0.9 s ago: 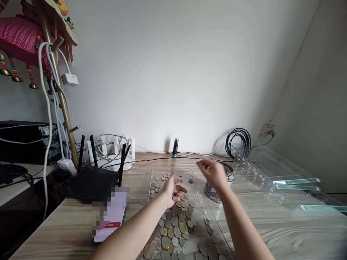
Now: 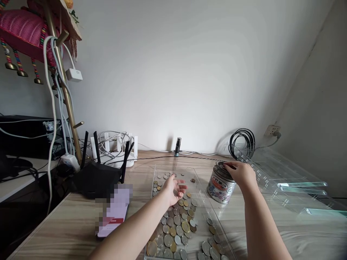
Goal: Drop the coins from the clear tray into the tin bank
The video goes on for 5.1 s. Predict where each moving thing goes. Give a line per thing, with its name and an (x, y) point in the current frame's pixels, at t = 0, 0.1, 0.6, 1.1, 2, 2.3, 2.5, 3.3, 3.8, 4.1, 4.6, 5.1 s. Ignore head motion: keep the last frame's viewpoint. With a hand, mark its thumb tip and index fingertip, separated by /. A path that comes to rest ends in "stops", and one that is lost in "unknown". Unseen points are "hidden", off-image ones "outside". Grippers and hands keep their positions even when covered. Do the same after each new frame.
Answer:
left hand: (174, 174)/(183, 180) (170, 171)/(180, 176) (168, 166)/(181, 169) (171, 168)/(180, 172) (181, 199)/(176, 192) (181, 198)/(177, 196) (181, 214)/(179, 210) (167, 257)/(172, 254) outside/(183, 238) (178, 256)/(182, 243) (178, 258)/(181, 251) (175, 225)/(177, 225)
right hand: (225, 164)/(224, 163) (216, 161)/(213, 160) (179, 188)/(177, 192) (229, 164)/(225, 165) (179, 196)/(180, 192) (181, 224)/(182, 217) (182, 233)/(181, 226) outside/(202, 251) (191, 248)/(185, 225) (191, 251)/(186, 239) (187, 249)/(182, 245) (183, 253)/(179, 251)

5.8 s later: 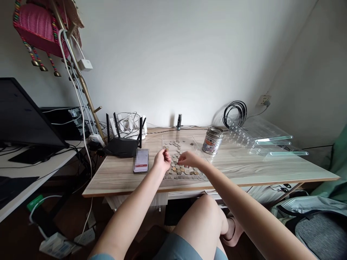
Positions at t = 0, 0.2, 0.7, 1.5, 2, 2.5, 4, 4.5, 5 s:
left hand: (166, 150)/(167, 150) (164, 149)/(164, 145) (164, 149)/(164, 145) (163, 150)/(166, 148) (160, 148)/(159, 148) (163, 150)/(163, 148) (166, 151)/(165, 150) (167, 152)/(167, 150) (170, 153)/(171, 152)
right hand: (176, 164)/(178, 164) (168, 176)/(169, 172) (168, 177)/(169, 176) (170, 152)/(172, 153) (166, 168)/(167, 173) (167, 174)/(166, 173) (191, 170)/(189, 168) (199, 176)/(195, 177) (202, 176)/(198, 175)

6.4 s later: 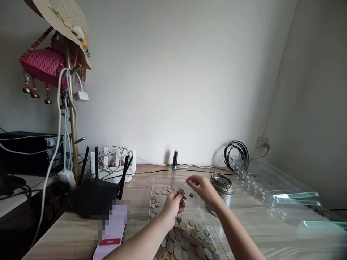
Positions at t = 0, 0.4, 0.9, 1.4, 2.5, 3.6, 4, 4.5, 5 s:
handful of mixed coins: (179, 203) (182, 213) (183, 209) (180, 206) (182, 204) (182, 207) (180, 211) (183, 212) (182, 207)
left hand: (184, 191)/(185, 198) (184, 207)/(185, 203) (186, 197)/(188, 203) (180, 195)/(182, 198) (186, 196)/(184, 199) (183, 194)/(185, 199) (182, 208)/(185, 202) (187, 206)/(187, 204) (186, 199)/(186, 200)
right hand: (191, 181)/(189, 182) (212, 176)/(210, 175) (216, 175)/(213, 173) (180, 196)/(179, 200) (196, 186)/(194, 186) (185, 190)/(184, 195) (208, 177)/(206, 177) (221, 176)/(219, 175) (210, 175)/(207, 173)

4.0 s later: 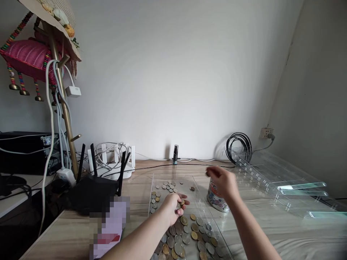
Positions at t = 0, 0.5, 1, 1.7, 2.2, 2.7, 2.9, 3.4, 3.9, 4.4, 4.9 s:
silver coin: hidden hidden (186, 194) (223, 171) hidden hidden hidden hidden hidden hidden hidden
gold coin: hidden hidden hidden hidden (182, 188) (224, 169) (218, 169) hidden hidden hidden hidden
left hand: (182, 202)/(184, 197) (187, 201)/(187, 199) (186, 194)/(186, 195) (184, 198)/(184, 196) (182, 186)/(183, 192) (184, 201)/(187, 198) (186, 192)/(188, 199) (180, 192)/(181, 194) (180, 191)/(182, 192) (181, 197)/(182, 190) (179, 190)/(182, 189)
right hand: (209, 171)/(207, 171) (222, 169)/(220, 169) (211, 169)/(208, 167) (226, 170)/(222, 169) (191, 178)/(186, 178) (224, 168)/(222, 167) (222, 168)/(219, 167) (183, 192)/(180, 193) (191, 179)/(187, 178) (223, 167)/(221, 166) (183, 186)/(181, 190)

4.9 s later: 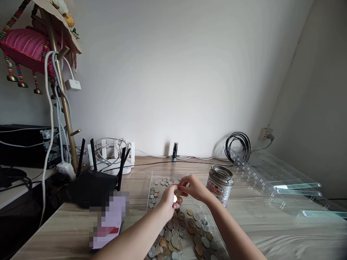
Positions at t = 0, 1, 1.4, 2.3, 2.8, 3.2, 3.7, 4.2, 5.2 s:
handful of mixed coins: (176, 199) (176, 200) (175, 202) (176, 203) (176, 203) (174, 200) (174, 199) (175, 198) (179, 192)
left hand: (178, 187)/(181, 186) (172, 180)/(180, 188) (174, 185)/(183, 192) (174, 179)/(181, 193) (174, 184)/(186, 194) (167, 185)/(178, 189) (165, 182)/(175, 186) (170, 182)/(179, 186) (170, 176)/(181, 179)
right hand: (182, 184)/(180, 187) (186, 184)/(185, 187) (192, 173)/(191, 175) (176, 205)/(177, 207) (214, 167)/(214, 167) (204, 168)/(203, 167) (175, 203)/(174, 204) (221, 170)/(222, 171) (185, 183)/(185, 185)

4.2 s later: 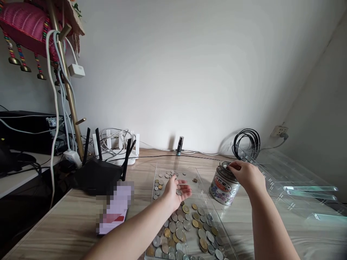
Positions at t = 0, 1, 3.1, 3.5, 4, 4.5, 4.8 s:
handful of mixed coins: (179, 192) (184, 187) hidden hidden hidden hidden hidden
left hand: (175, 176)/(185, 180) (176, 169)/(187, 173) (199, 217)/(195, 226) (177, 234)/(178, 220) (173, 242)/(176, 241) (161, 254)/(166, 251) (161, 255)/(166, 254)
right hand: (231, 167)/(231, 168) (192, 178)/(192, 180) (186, 223)/(181, 213) outside/(193, 242) outside/(190, 250) (170, 255)/(170, 248) (170, 256)/(169, 251)

